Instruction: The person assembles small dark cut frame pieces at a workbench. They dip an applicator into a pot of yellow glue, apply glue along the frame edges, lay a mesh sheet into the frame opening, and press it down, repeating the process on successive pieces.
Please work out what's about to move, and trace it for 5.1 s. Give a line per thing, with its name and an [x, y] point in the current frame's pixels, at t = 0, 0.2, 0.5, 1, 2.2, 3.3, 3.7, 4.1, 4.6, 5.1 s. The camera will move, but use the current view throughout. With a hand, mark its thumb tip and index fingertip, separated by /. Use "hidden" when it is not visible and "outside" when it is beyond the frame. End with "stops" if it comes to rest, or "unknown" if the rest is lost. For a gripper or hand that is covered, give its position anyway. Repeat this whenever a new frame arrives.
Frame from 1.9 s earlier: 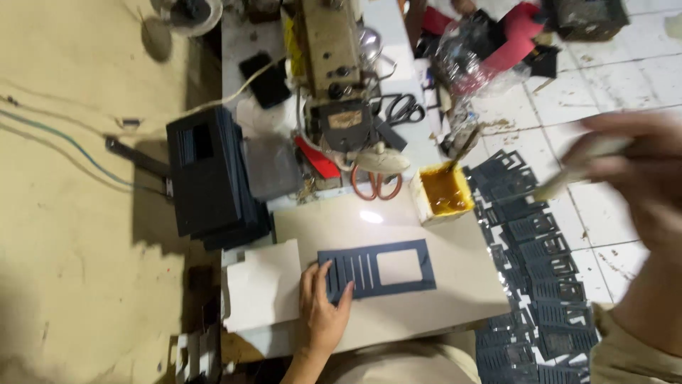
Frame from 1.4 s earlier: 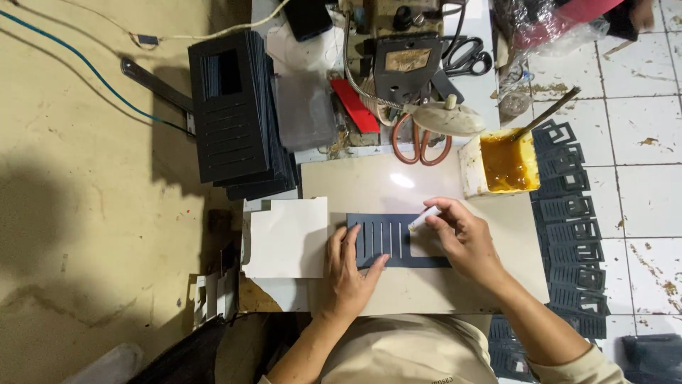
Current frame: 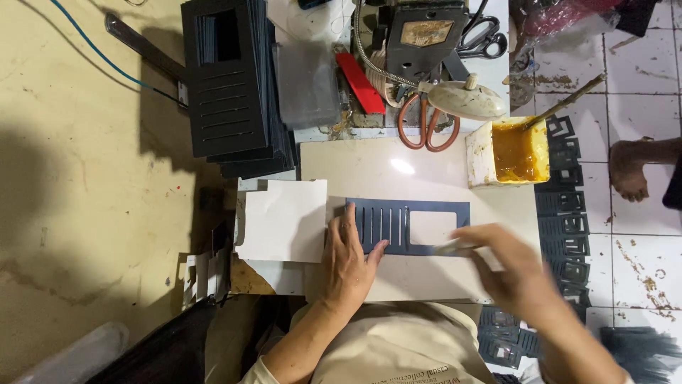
dark slotted frame piece: [407, 227] [418, 231] [410, 234] [409, 220] [413, 216] [410, 209] [431, 210] [417, 221] [441, 232] [443, 233]
small white glue applicator: [453, 247] [558, 192] [539, 163] [526, 161] [412, 209] [403, 255] [437, 257] [426, 247] [398, 221] [384, 224]
left hand: [386, 244]/[352, 204] [380, 234]/[354, 189] [381, 200]/[378, 178] [374, 179]/[367, 143] [389, 188]/[382, 143] [388, 186]/[381, 140] [421, 170]/[430, 147] [424, 186]/[442, 171] [362, 210]/[366, 193] [372, 259]/[362, 218]
right hand: [465, 252]/[459, 233] [575, 196]/[582, 179] [554, 168]/[555, 147] [530, 159]/[530, 142] [419, 210]/[418, 196] [412, 260]/[402, 246] [447, 259]/[441, 248] [435, 250]/[430, 239] [409, 225]/[403, 211] [392, 229]/[385, 212]

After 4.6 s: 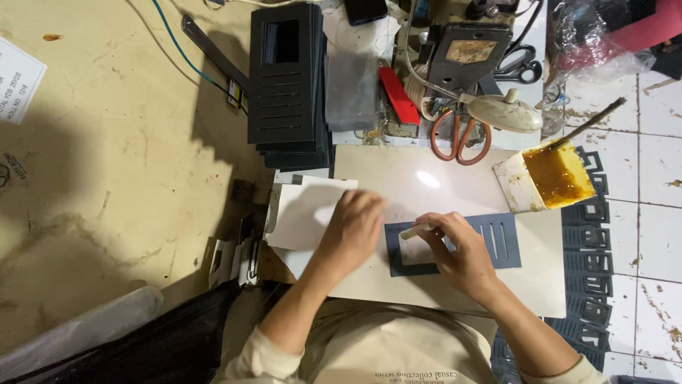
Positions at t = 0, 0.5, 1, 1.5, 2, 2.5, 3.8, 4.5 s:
dark slotted frame piece: [456, 244] [458, 245] [449, 244] [453, 243] [448, 248] [455, 272] [416, 252] [415, 250]
small white glue applicator: [416, 230] [401, 231] [400, 263] [399, 246] [510, 238] [566, 177] [415, 191] [405, 208]
left hand: [381, 217]/[386, 202] [387, 266]/[380, 224] [386, 263]/[384, 224] [383, 265]/[383, 223] [384, 266]/[393, 235] [445, 254]/[458, 242] [411, 285]/[384, 254] [409, 281]/[385, 254]
right hand: [426, 235]/[421, 221] [409, 237]/[404, 221] [415, 279]/[399, 261] [408, 256]/[398, 241] [535, 251]/[532, 236] [563, 178]/[565, 165] [421, 195]/[421, 180] [417, 214]/[412, 197]

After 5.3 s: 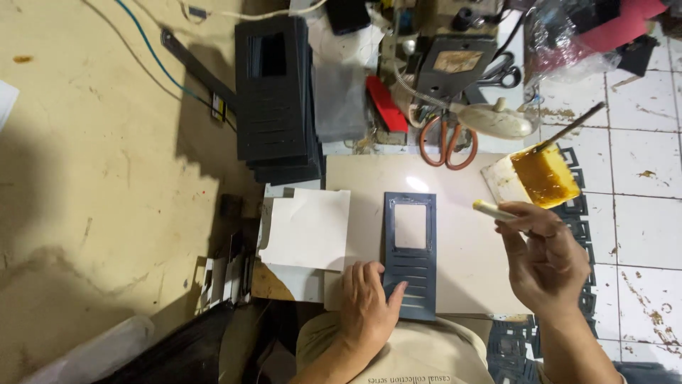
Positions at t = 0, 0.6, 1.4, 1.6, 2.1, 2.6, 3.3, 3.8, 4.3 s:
dark slotted frame piece: [410, 255] [408, 265] [409, 238] stops
small white glue applicator: [494, 211] [470, 180] [472, 184] [470, 179] stops
translucent mesh sheet: hidden hidden hidden hidden hidden hidden [349, 103] [347, 94] [362, 96]
left hand: [403, 286]/[380, 269] [413, 253]/[406, 223] [368, 140]/[383, 126] [357, 102]/[356, 68] [348, 93]/[344, 50] [352, 99]/[350, 62] [350, 101]/[339, 69] [347, 69]/[343, 66] [364, 68]/[356, 81]
right hand: [502, 231]/[508, 224] [470, 217]/[470, 186] [467, 216]/[470, 199] [471, 218]/[472, 214] [474, 253]/[468, 224] [464, 241]/[468, 239] [443, 243]/[444, 229] [443, 244]/[445, 229] [457, 242]/[459, 232]

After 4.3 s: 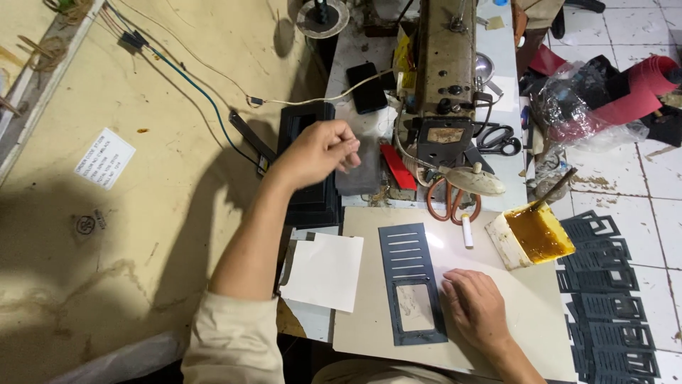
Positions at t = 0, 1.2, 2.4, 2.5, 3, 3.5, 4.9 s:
translucent mesh sheet: [357, 162] [410, 307] stops
left hand: [357, 143]/[353, 152] [394, 306]/[385, 315] [395, 307]/[385, 317] [395, 306]/[385, 316] [390, 306]/[378, 316] [397, 311]/[391, 283] [394, 355]/[393, 338]
right hand: [446, 286]/[448, 276] [430, 307]/[434, 306] [428, 307]/[436, 305] [428, 307]/[435, 306] [429, 303]/[441, 298] [415, 278]/[435, 249] [404, 331]/[406, 279]

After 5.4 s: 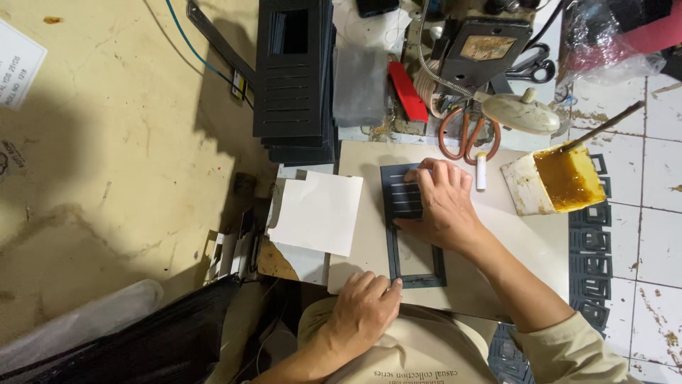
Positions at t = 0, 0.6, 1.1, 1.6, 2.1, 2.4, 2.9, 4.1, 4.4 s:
dark slotted frame piece: [412, 226] [411, 250] [482, 313] outside [525, 374] [489, 361] hidden hidden hidden
dark slotted frame piece: [288, 65] [288, 65] [288, 65] [288, 65] [288, 65] [288, 65] [288, 65] [288, 65] [329, 53]
small white glue applicator: [481, 172] [481, 172] [481, 172] [481, 172] [481, 172] [481, 172] hidden [668, 191] [634, 177]
translucent mesh sheet: [416, 256] [415, 277] [460, 311] [508, 355] [528, 373] hidden hidden hidden hidden
left hand: [398, 301]/[398, 282] [403, 313]/[408, 299] [453, 320]/[460, 306] [531, 310]/[535, 302] [519, 297]/[537, 285] [513, 290]/[530, 278] [539, 299]/[532, 297] [339, 130]/[337, 101] [320, 95]/[324, 84]
right hand: [399, 227]/[409, 174] [468, 242]/[456, 197] [545, 329]/[541, 320] outside [546, 383]/[549, 382] [473, 375]/[467, 375] [552, 305]/[543, 319] [640, 204]/[652, 185] [623, 185]/[625, 168]

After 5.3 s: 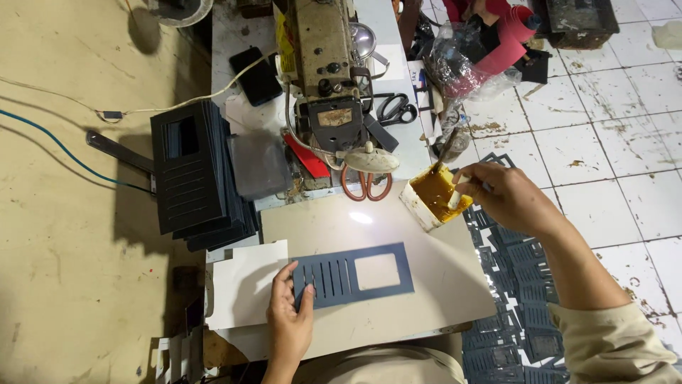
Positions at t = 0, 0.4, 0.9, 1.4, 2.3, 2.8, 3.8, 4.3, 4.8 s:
dark slotted frame piece: [352, 276] [351, 266] [357, 260] [354, 260] [355, 259] [355, 260] [356, 249] [352, 267] [354, 253]
small white glue applicator: [457, 194] [471, 217] [365, 236] [349, 232] [350, 273] [348, 239] [380, 233] [434, 186] [446, 191]
left hand: [311, 288]/[298, 264] [328, 288]/[309, 267] [335, 281]/[310, 259] [335, 282]/[310, 258] [335, 282]/[309, 258] [334, 281]/[310, 257] [327, 277]/[315, 240] [314, 245]/[323, 205] [324, 222]/[313, 202]
right hand: [460, 188]/[458, 180] [479, 207]/[468, 209] [384, 238]/[377, 228] [362, 233]/[360, 228] [379, 276]/[363, 264] [362, 239]/[359, 230] [416, 245]/[406, 234] [446, 186]/[446, 175] [453, 187]/[449, 179]

